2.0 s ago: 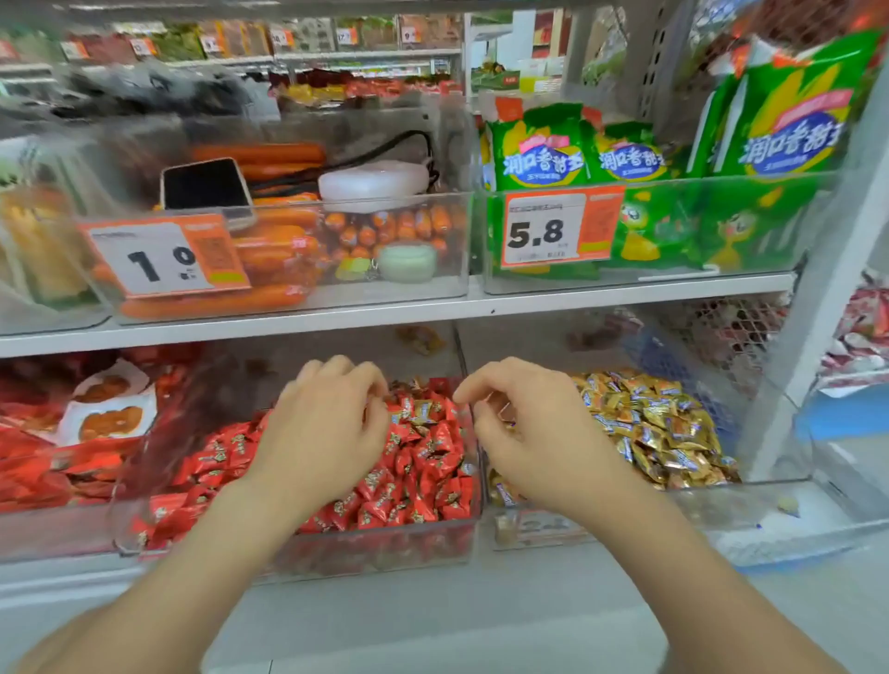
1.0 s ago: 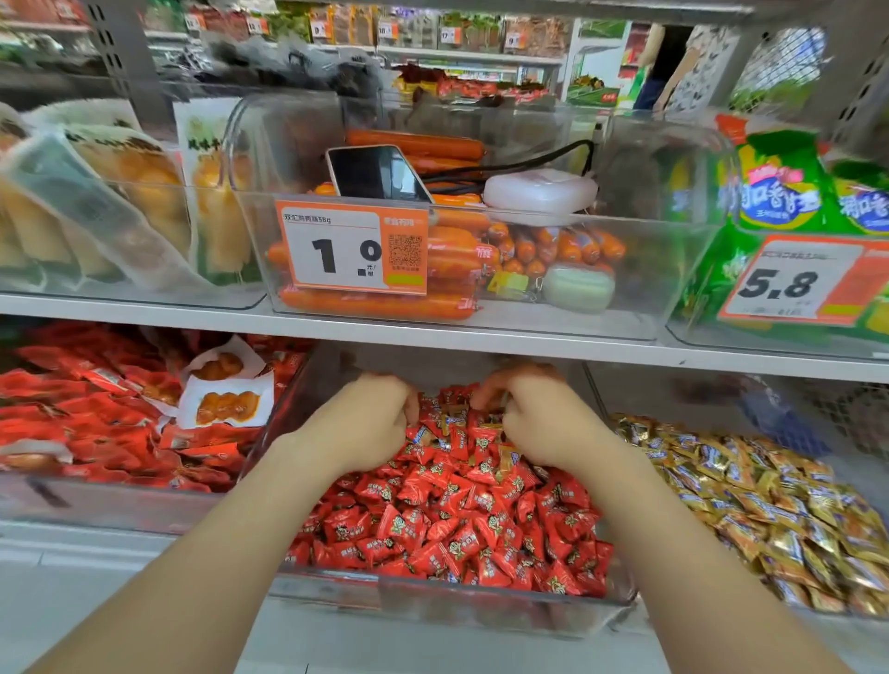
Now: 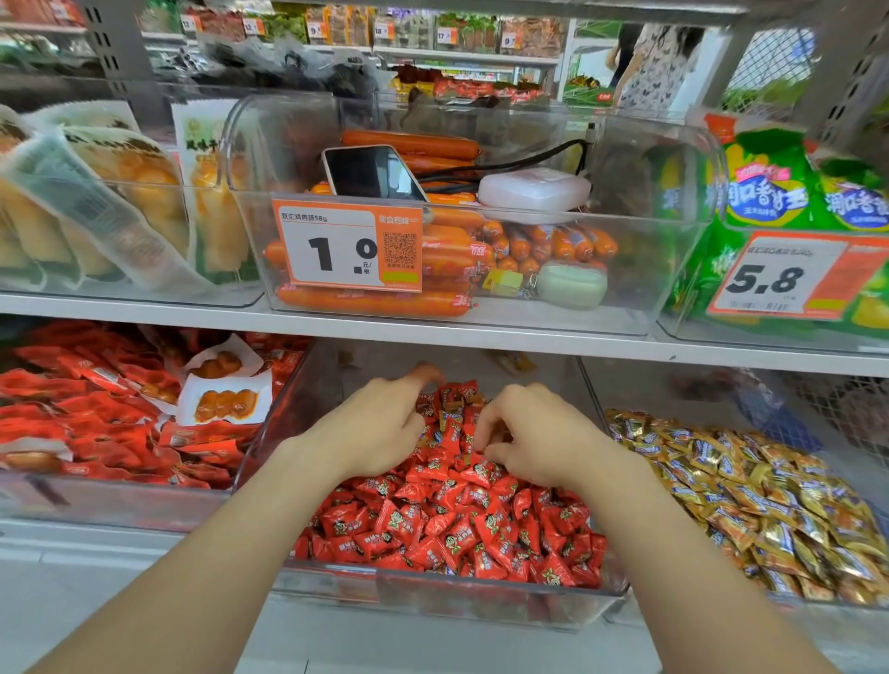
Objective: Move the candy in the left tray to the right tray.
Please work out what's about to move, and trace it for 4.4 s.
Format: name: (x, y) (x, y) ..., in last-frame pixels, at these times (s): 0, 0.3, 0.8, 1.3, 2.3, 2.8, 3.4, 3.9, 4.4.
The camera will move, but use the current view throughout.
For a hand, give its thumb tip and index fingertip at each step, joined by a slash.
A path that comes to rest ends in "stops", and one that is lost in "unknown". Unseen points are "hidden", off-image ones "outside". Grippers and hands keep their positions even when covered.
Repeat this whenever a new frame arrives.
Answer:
bunch of gold-wrapped candies: hidden hidden (521, 421) (487, 423) (485, 405) (504, 396) (510, 418) (494, 433) (585, 415)
bunch of gold-wrapped candies: hidden hidden (437, 408) (407, 418) hidden hidden (437, 418) (447, 422) (487, 449)
left hand: (413, 410)/(437, 392) (435, 408)/(450, 405) (455, 407)/(431, 424) (417, 390)/(423, 400) (445, 400)/(430, 413) (448, 407)/(447, 410) (440, 427)/(432, 417) (439, 413)/(412, 439) (471, 456)/(451, 491)
right hand: (492, 449)/(477, 451) (484, 474)/(465, 452) (486, 425)/(510, 441) (469, 435)/(465, 420) (472, 431)/(490, 413) (494, 398)/(493, 407) (520, 424)/(518, 406) (482, 451)/(486, 431) (560, 421)/(553, 414)

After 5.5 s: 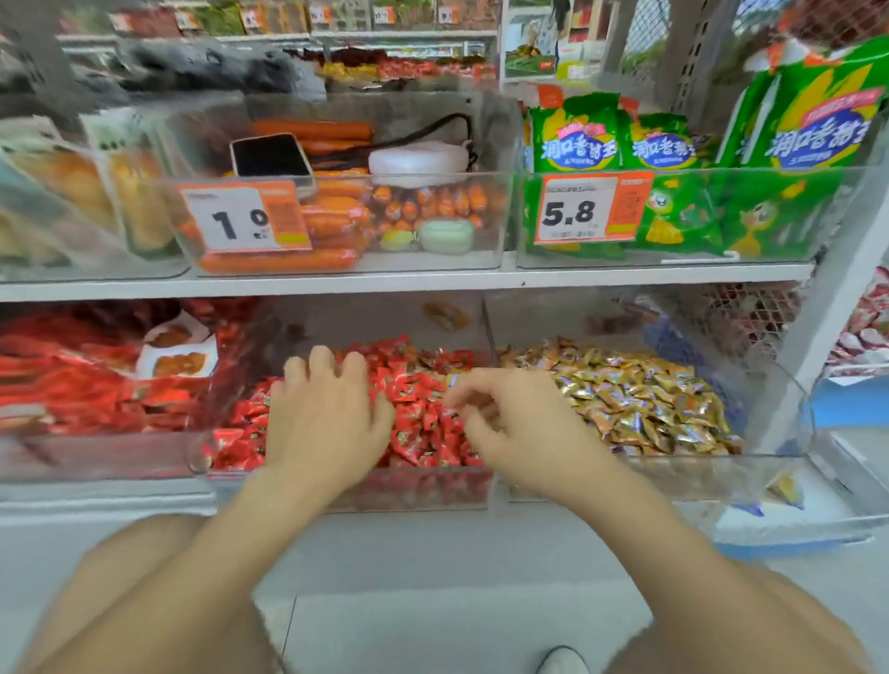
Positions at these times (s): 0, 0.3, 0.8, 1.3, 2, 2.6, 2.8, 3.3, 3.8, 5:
handful of red and gold candies: hidden hidden (373, 415) (360, 375) (375, 422) (366, 398) (360, 364) (369, 384) hidden hidden
left hand: (377, 396)/(349, 390) (332, 436)/(256, 438) (358, 468)/(291, 399) (359, 415)/(324, 334) (362, 470)/(322, 440) (377, 389)/(368, 380) (365, 351)/(323, 345) (319, 433)/(326, 367) (328, 448)/(322, 404) (345, 382)/(365, 395)
right hand: (471, 413)/(444, 412) (436, 438)/(439, 436) (386, 453)/(421, 386) (384, 361)/(395, 311) (408, 447)/(419, 393) (380, 395)/(388, 370) (375, 369)/(378, 350) (414, 399)/(413, 353) (378, 418)/(369, 394) (408, 351)/(430, 375)

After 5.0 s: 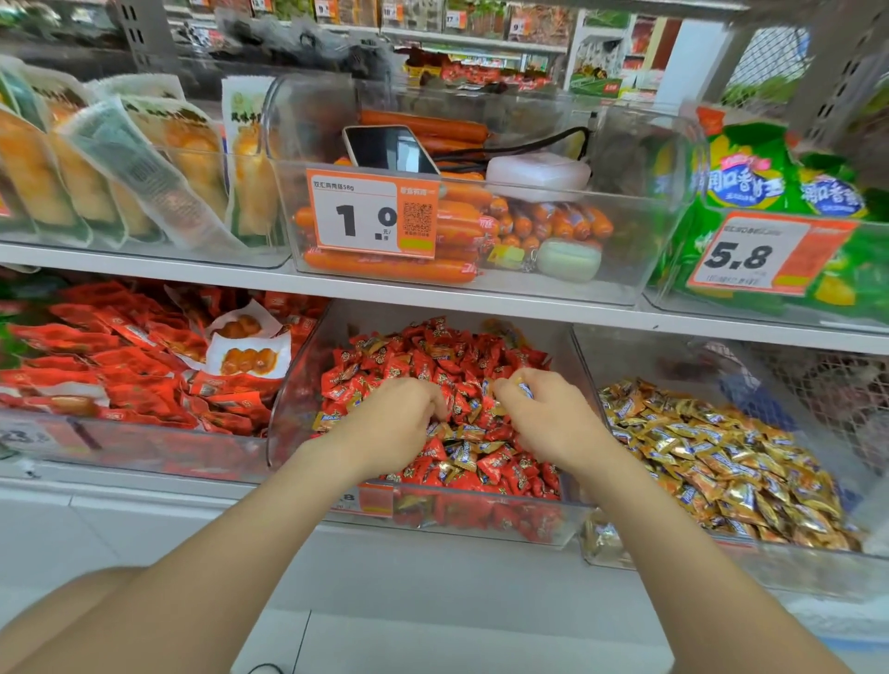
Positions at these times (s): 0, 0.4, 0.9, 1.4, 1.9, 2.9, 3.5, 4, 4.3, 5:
bunch of gold-wrapped candies: (524, 391) (515, 399) (505, 408) (496, 417) (511, 405) hidden hidden hidden hidden hidden
bunch of gold-wrapped candies: hidden hidden hidden (459, 436) (515, 426) (666, 399) hidden hidden hidden hidden
left hand: (419, 403)/(437, 420) (437, 444)/(423, 429) (436, 417)/(419, 423) (471, 441)/(450, 428) (461, 424)/(449, 422) (664, 401)/(670, 412) (552, 434)/(541, 445) (422, 453)/(368, 395) (410, 425)/(370, 414) (383, 417)/(393, 407)
right hand: (500, 381)/(518, 409) (516, 396)/(484, 410) (455, 457)/(481, 441) (488, 425)/(477, 429) (532, 398)/(510, 401) (752, 410)/(729, 407) (646, 435)/(626, 434) (491, 459)/(492, 447) (462, 397)/(447, 398) (480, 374)/(454, 381)

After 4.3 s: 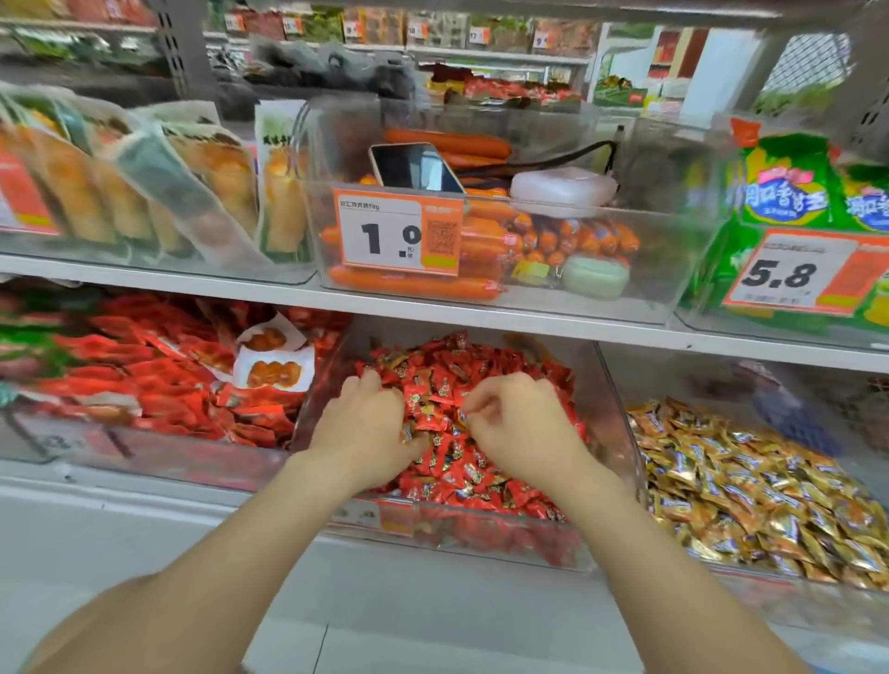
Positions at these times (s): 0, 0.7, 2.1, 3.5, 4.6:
bunch of gold-wrapped candies: hidden hidden (437, 432) (471, 421) hidden
left hand: (431, 441)/(392, 429) (405, 432)/(415, 423) (403, 419)/(418, 433) (408, 452)/(389, 454) (407, 443)/(411, 448)
right hand: (485, 415)/(470, 415) (504, 392)/(477, 398) (434, 438)/(461, 446) (458, 387)/(476, 422) (436, 471)/(447, 466)

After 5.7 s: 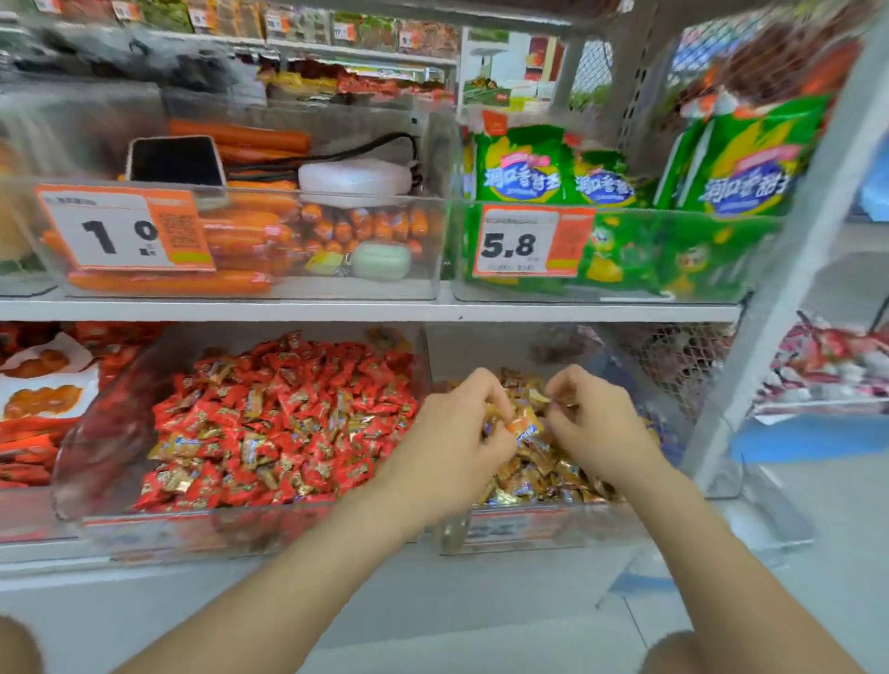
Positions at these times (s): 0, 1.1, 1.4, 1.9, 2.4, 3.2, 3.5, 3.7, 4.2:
bunch of gold-wrapped candies: hidden hidden hidden hidden hidden (231, 460) (232, 411) (256, 419) hidden
handful of red-wrapped candies: hidden hidden (269, 470) (297, 462) (297, 404) (287, 399) hidden hidden hidden
left hand: (504, 426)/(506, 417) (238, 489)/(182, 509) (222, 513)/(204, 464) (255, 527)/(235, 468) (277, 455)/(265, 391) (230, 467)/(230, 455) (208, 423)/(215, 437) (245, 398)/(220, 434) (272, 439)/(276, 422)
right hand: (553, 414)/(548, 404) (287, 467)/(267, 474) (297, 503)/(313, 484) (319, 508)/(327, 440) (307, 440)/(313, 384) (299, 473)/(285, 433) (312, 437)/(294, 424) (323, 420)/(287, 415) (344, 395)/(355, 422)

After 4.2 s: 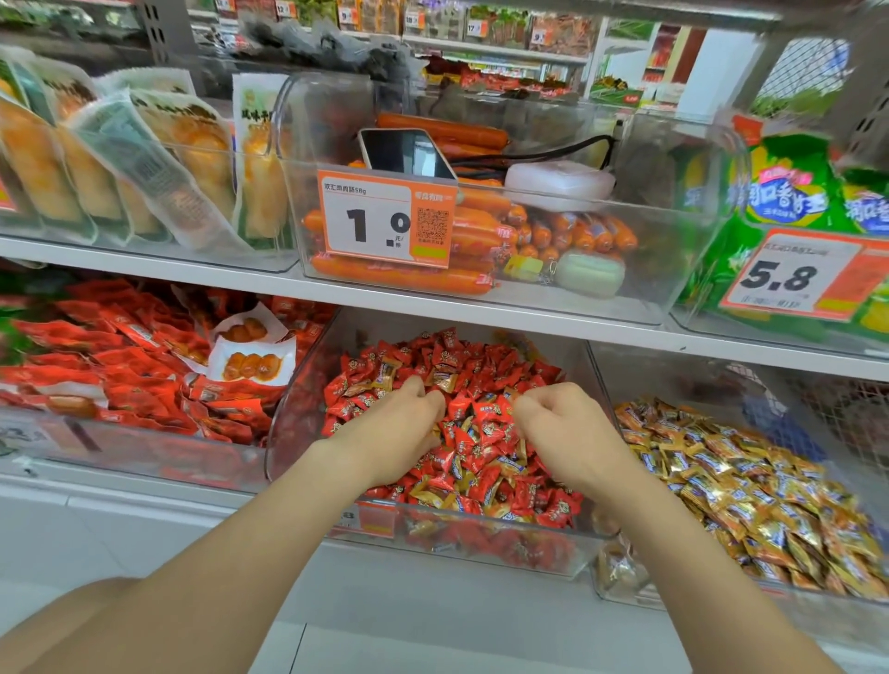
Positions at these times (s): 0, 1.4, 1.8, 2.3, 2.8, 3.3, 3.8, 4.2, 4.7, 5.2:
bunch of gold-wrapped candies: hidden hidden hidden (552, 426) (527, 438) (504, 448) (581, 388) (724, 463) hidden hidden
bunch of gold-wrapped candies: hidden (433, 455) (439, 451) (447, 445) (450, 435) (452, 424) (455, 412) (645, 462) hidden hidden
left hand: (431, 436)/(434, 419) (453, 476)/(449, 485) (457, 526)/(452, 490) (469, 444)/(424, 459) (488, 477)/(480, 459) (442, 449)/(434, 450) (490, 405)/(493, 421) (684, 468)/(701, 465) (744, 493)/(715, 440) (385, 450)/(364, 442)
right hand: (526, 409)/(538, 440) (496, 465)/(490, 473) (487, 505)/(492, 487) (511, 417)/(560, 448) (479, 497)/(525, 464) (492, 461)/(513, 467) (568, 402)/(559, 417) (715, 473)/(697, 445) (817, 482)/(781, 465) (534, 479)/(499, 480)

